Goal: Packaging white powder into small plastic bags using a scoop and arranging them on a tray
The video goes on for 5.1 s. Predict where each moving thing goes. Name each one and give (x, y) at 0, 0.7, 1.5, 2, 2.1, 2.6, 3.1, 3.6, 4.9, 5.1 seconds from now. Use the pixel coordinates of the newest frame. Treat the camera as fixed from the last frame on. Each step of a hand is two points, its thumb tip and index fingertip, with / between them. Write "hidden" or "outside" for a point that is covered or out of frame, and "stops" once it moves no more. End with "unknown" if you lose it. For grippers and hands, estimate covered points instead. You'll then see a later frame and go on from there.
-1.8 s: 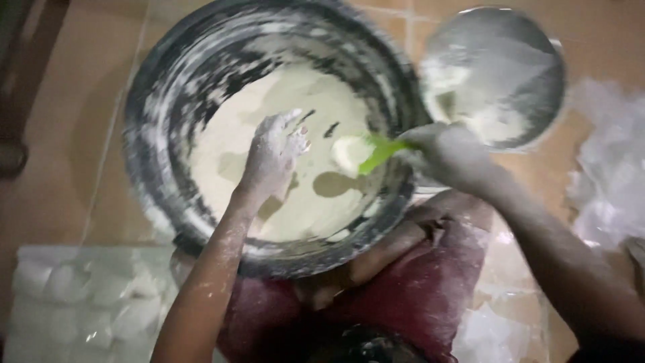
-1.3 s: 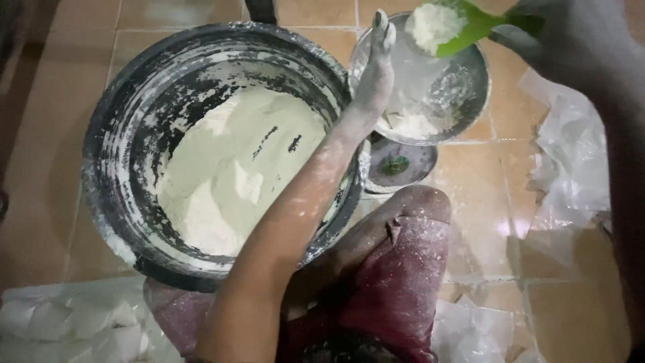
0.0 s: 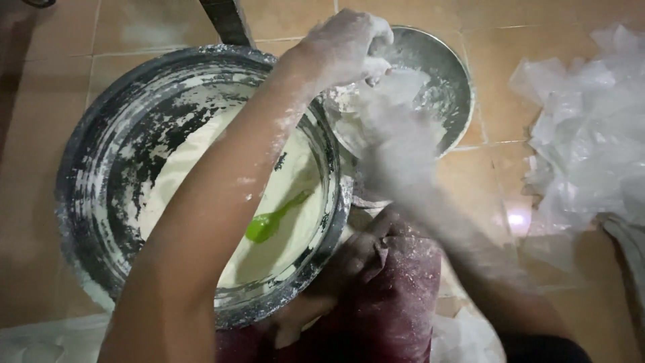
small clear plastic bag: (388, 99) (352, 95) (221, 204) (149, 321) (138, 343) outside hidden hidden hidden hidden
small clear plastic bag: hidden hidden hidden hidden hidden hidden hidden hidden (380, 284) (320, 283)
left hand: (380, 75)/(380, 50) (323, 55)/(325, 68) (205, 244)/(191, 216) (110, 361)/(107, 336) outside outside outside (307, 309)/(303, 291) (368, 289)/(371, 254) (296, 270)/(299, 251)
right hand: (347, 135)/(352, 104) (372, 88)/(390, 91) (184, 276)/(161, 275) outside outside outside outside (475, 277)/(479, 275) (399, 274)/(401, 269) (334, 268)/(323, 260)

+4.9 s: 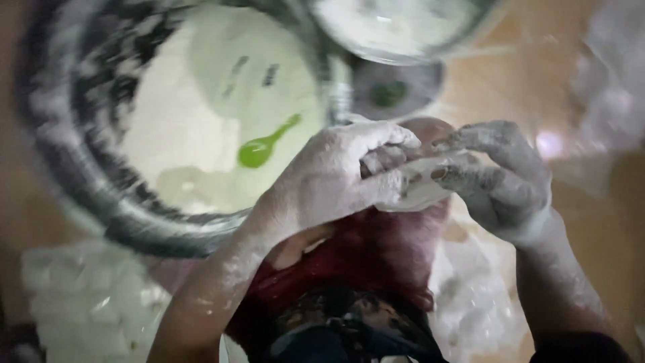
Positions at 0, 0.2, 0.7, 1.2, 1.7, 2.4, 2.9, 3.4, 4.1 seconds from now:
green plastic scoop: (268, 143) (268, 143) (268, 143) (281, 145) (234, 68) (275, 100) (242, 134) (244, 148) (246, 161)
small clear plastic bag: (415, 185) (362, 172) (221, 105) (201, 96) (176, 97) (244, 110) (282, 132) (267, 133) (247, 134)
left hand: (403, 185)/(410, 146) (309, 160)/(313, 139) (155, 123)/(147, 113) (146, 105)/(148, 105) (124, 111)/(119, 110) (200, 120)/(201, 118) (248, 125)/(249, 134) (242, 133)/(245, 136) (202, 133)/(208, 130)
right hand: (437, 177)/(443, 170) (359, 162)/(345, 150) (209, 80)/(210, 80) (293, 141)/(293, 139) (261, 74)/(257, 63) (301, 105)/(299, 83) (267, 131)/(278, 129) (251, 106)/(256, 107) (259, 167)/(269, 163)

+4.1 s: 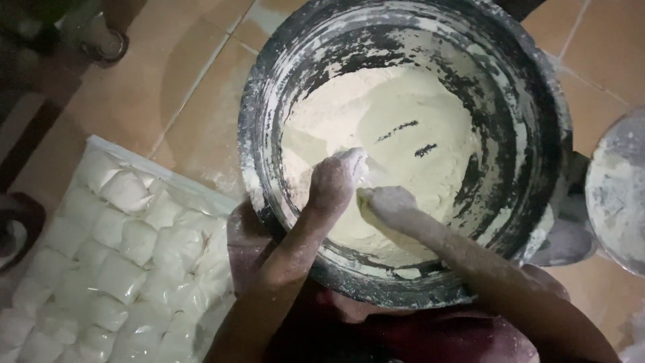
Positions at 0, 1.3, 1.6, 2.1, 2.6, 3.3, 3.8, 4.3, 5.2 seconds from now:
green plastic scoop: (365, 197) hidden (409, 208) (433, 225) (433, 225) (433, 225) (400, 194) (387, 202) outside
small clear plastic bag: (369, 171) (379, 176) (377, 174) (428, 181) outside (625, 201) (625, 201) (625, 201) outside
left hand: (364, 161)/(365, 159) (366, 166)/(368, 176) (377, 171)/(378, 174) (477, 159)/(456, 156) outside outside (344, 157)/(346, 141) (353, 164)/(356, 147) (632, 166)/outside
right hand: (367, 206)/(373, 207) (401, 176)/(410, 178) (429, 198)/(419, 182) (511, 216)/(499, 214) outside outside (408, 186)/(406, 188) (413, 199)/(414, 197) outside

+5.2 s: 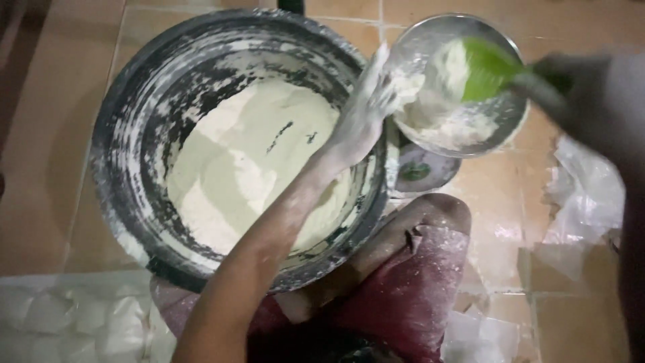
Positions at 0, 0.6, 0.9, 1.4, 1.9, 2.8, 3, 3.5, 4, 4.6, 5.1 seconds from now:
green plastic scoop: (499, 73) (507, 52) (343, 169) (297, 204) stops
small clear plastic bag: (428, 96) (456, 90) (458, 83) (455, 85) (444, 67) (212, 198) (134, 340) outside outside hidden hidden
left hand: (389, 93)/(382, 49) (435, 28)/(431, 11) outside (446, 78)/(457, 58) (426, 17)/(433, 32) (198, 235)/(200, 207) (142, 325)/(144, 277) outside outside outside (453, 310)/(468, 294)
right hand: (522, 84)/(534, 75) (543, 43)/(560, 40) (380, 176)/(377, 165) (446, 111)/(458, 84) (476, 62)/(489, 71) (222, 321)/(190, 316) (163, 349)/(101, 351) outside outside outside (510, 337)/(516, 332)

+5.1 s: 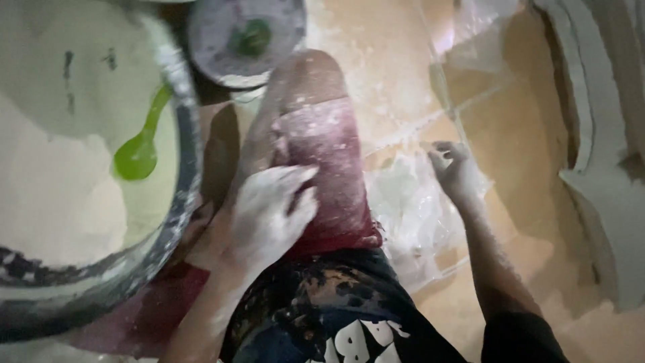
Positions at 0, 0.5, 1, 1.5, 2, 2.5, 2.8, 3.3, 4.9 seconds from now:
green plastic scoop: (144, 143) (144, 143) (144, 143) (144, 143) (144, 143) (144, 143) (144, 143) (182, 157) (63, 187)
small clear plastic bag: hidden (376, 176) (390, 152) (180, 190) (38, 268) (28, 263) (40, 224) outside (24, 240)
left hand: (311, 194)/(312, 170) (381, 154)/(383, 138) (359, 154)/(357, 142) (152, 222)/(150, 204) (25, 278)/(15, 275) (5, 282)/outside (8, 240)/(10, 240) outside (58, 207)/(56, 200)
right hand: (428, 157)/(432, 148) (387, 177)/(385, 172) (406, 153)/(411, 148) (183, 159)/(190, 151) (41, 248)/(42, 223) (52, 239)/(45, 225) (60, 202)/(53, 193) (184, 149)/(179, 145) (35, 208)/(53, 193)

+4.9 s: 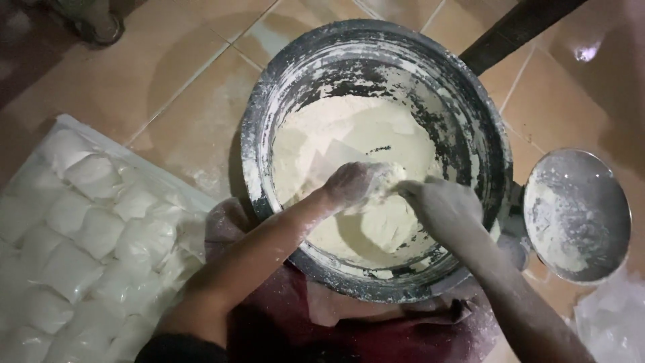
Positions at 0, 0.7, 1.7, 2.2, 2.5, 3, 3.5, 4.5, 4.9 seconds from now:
green plastic scoop: (393, 186) (409, 175) (416, 198) (400, 206) (391, 211) (378, 218) stops
small clear plastic bag: (338, 164) (370, 184) (367, 163) (377, 188) (370, 188) (373, 182) (422, 187) (604, 227) (583, 206)
left hand: (375, 183)/(378, 181) (367, 174)/(365, 177) (370, 159)/(367, 157) (379, 177)/(381, 174) (373, 169)/(373, 171) (369, 175)/(367, 174) (419, 155)/(410, 164) (628, 196)/(614, 195) (498, 164)/(492, 150)
right hand: (413, 196)/(410, 194) (439, 179)/(440, 189) (429, 211)/(430, 200) (400, 184)/(402, 190) (390, 168)/(397, 176) (383, 201)/(384, 185) (453, 201)/(455, 205) outside/(641, 243) (579, 227)/(593, 221)

